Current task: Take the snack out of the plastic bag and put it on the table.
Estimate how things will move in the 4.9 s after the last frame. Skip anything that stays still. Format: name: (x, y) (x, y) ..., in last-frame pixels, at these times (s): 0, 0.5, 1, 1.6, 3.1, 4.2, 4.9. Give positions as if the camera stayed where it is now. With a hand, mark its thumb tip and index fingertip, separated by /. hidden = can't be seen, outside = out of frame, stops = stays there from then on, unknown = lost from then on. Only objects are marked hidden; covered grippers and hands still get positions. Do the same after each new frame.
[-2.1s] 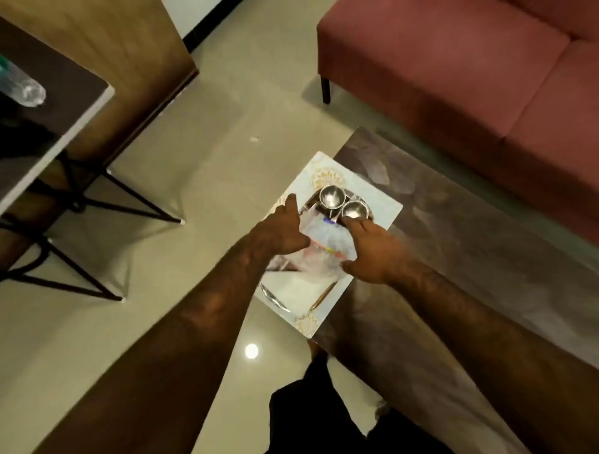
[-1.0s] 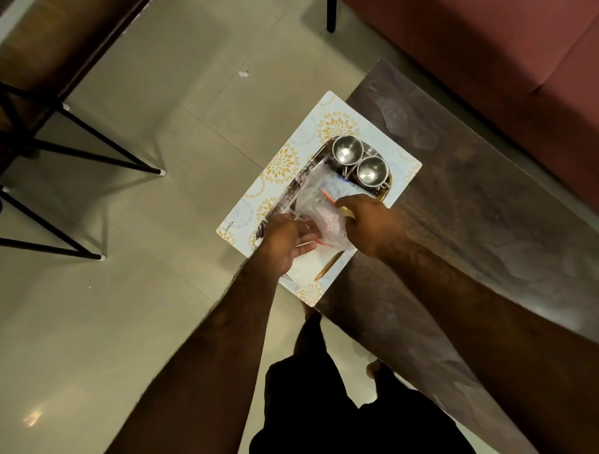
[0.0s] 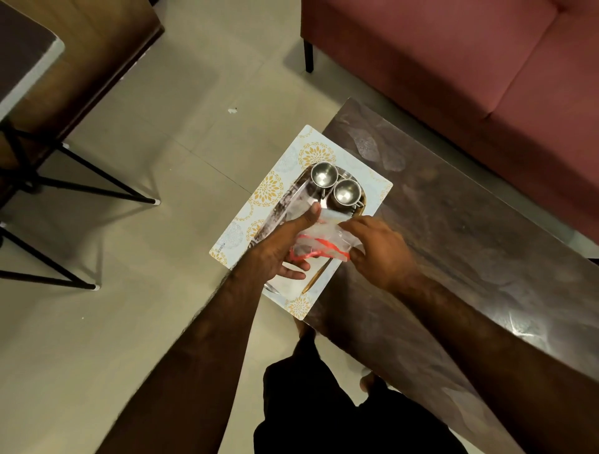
clear plastic bag with red rim: (323, 239) (332, 227) (339, 223) (339, 215) (340, 249) (331, 221) (341, 221)
pink snack packet: hidden hidden hidden (307, 224) (327, 236) (421, 250) (387, 249)
left hand: (316, 203)/(321, 241) (336, 250)/(325, 259) (357, 259)/(346, 260) (295, 242)/(293, 207) (339, 277)/(319, 206) (309, 238)/(299, 180) (319, 241)/(315, 183)
right hand: (347, 249)/(341, 224) (356, 230)/(343, 220) (349, 228)/(361, 198) (380, 236)/(382, 190) (318, 237)/(309, 226) (412, 245)/(412, 239) (407, 254)/(409, 241)

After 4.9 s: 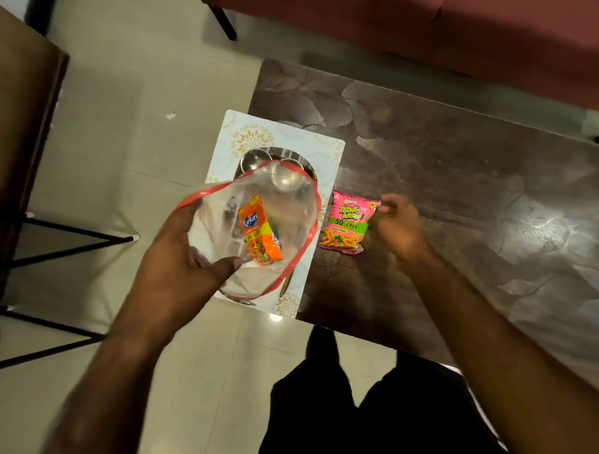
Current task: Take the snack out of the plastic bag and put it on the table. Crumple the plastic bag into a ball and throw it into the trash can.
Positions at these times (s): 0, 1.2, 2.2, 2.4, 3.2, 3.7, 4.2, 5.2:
clear plastic bag with red rim: (257, 229) (288, 256) (262, 239) (252, 240) (256, 271) (274, 218) (416, 214) outside
orange Kurkure snack packet: (259, 231) (268, 240) (348, 262) (334, 264) (335, 276) stops
left hand: (239, 262)/(209, 196) (269, 290)/(249, 221) (226, 260)/(213, 202) (218, 264)/(207, 199) (211, 273)/(218, 202) (235, 199)/(265, 182) (453, 276)/(478, 242) outside
right hand: (371, 222)/(369, 207) (255, 237)/(258, 236) (352, 284)/(350, 266) (337, 285)/(334, 273) (334, 263)/(350, 232) (360, 202)/(328, 199) (438, 246)/(454, 184) unknown

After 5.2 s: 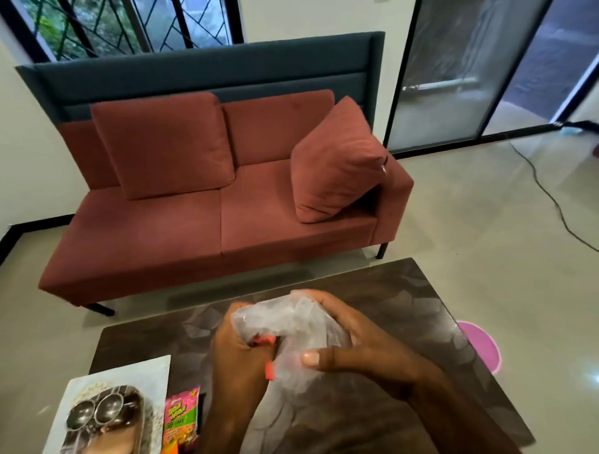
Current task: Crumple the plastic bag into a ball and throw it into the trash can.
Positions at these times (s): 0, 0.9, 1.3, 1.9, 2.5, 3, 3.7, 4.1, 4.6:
clear plastic bag with red rim: (290, 339) (323, 355) (383, 361) (459, 350) (502, 362) (494, 354) (462, 349) stops
left hand: (285, 333)/(277, 333) (290, 361)/(292, 357) (426, 361)/(422, 349) (569, 351)/(576, 307) (566, 320)/(586, 318) (539, 341)/(535, 329) (501, 343)/(501, 324) (524, 334)/(521, 309) (491, 313)/(494, 281)
right hand: (301, 354)/(293, 294) (336, 393)/(331, 335) (438, 364)/(433, 320) (534, 323)/(540, 310) (575, 335)/(583, 314) (534, 340)/(544, 327) (511, 349)/(521, 340) (529, 339)/(534, 323) (509, 313)/(513, 300)

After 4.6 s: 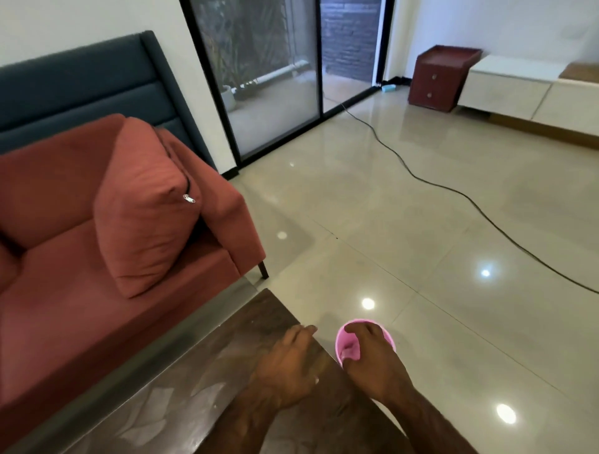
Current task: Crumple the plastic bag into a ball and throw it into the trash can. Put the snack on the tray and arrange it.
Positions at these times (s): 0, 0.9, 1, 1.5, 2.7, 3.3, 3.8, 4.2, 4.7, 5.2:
left hand: (319, 372)/(315, 320) outside outside outside outside outside outside outside outside outside
right hand: (340, 358)/(344, 330) outside outside outside outside outside outside outside outside outside

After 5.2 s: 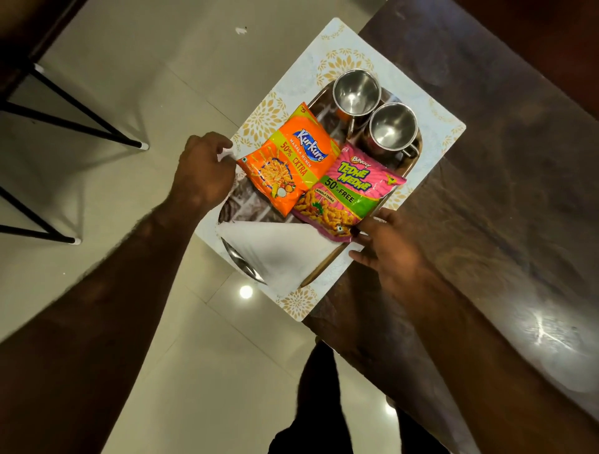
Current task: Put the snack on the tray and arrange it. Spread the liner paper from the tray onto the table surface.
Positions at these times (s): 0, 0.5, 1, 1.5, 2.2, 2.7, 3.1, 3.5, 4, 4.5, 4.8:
pink snack packet: (346, 192) (349, 194) (365, 207) stops
orange Kurkure snack packet: (290, 159) (292, 158) (313, 168) (308, 182) stops
white liner mat with gold floral pattern: (321, 170) (321, 168) (267, 131) (228, 80) (222, 13) (434, 205) outside outside outside (554, 308) (561, 310)
steel tray with cups and napkin: (320, 185) (321, 188) (338, 206) (338, 193) stops
left hand: (228, 156)/(229, 146) (229, 147)/(231, 144) (165, 79)/(179, 66) outside unknown
right hand: (357, 221)/(365, 210) (356, 227)/(355, 213) (370, 241)/(364, 223) (422, 251)/(423, 234) unknown

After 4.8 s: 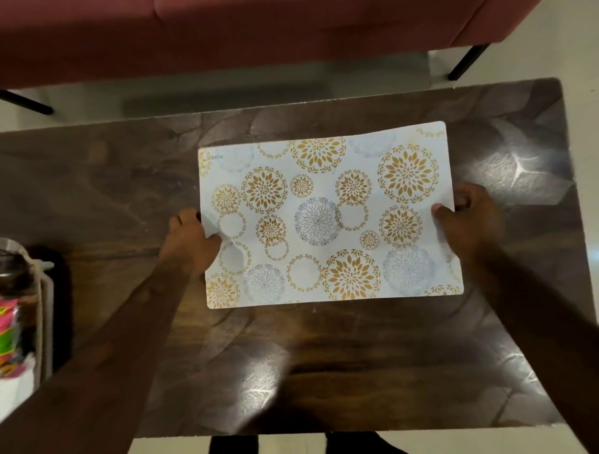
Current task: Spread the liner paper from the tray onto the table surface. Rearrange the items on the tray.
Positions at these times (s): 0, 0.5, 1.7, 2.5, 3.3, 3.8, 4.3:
pink snack packet: (7, 337) (7, 337) (7, 337) (7, 337) (7, 337) (27, 329) (103, 329)
orange Kurkure snack packet: outside outside outside outside outside outside (16, 349)
white liner mat with gold floral pattern: (320, 221) (319, 222) (323, 199) stops
steel tray with cups and napkin: (19, 323) (19, 323) (19, 323) (19, 323) (7, 345) (30, 344) (87, 346)
left hand: (221, 234)/(196, 217) (257, 270)/(239, 220) outside outside outside outside outside
right hand: (438, 204)/(451, 191) (387, 257)/(410, 213) (8, 308)/(29, 203) outside (59, 342)/(51, 340) (78, 349)/(61, 336) (141, 360)/(130, 345)

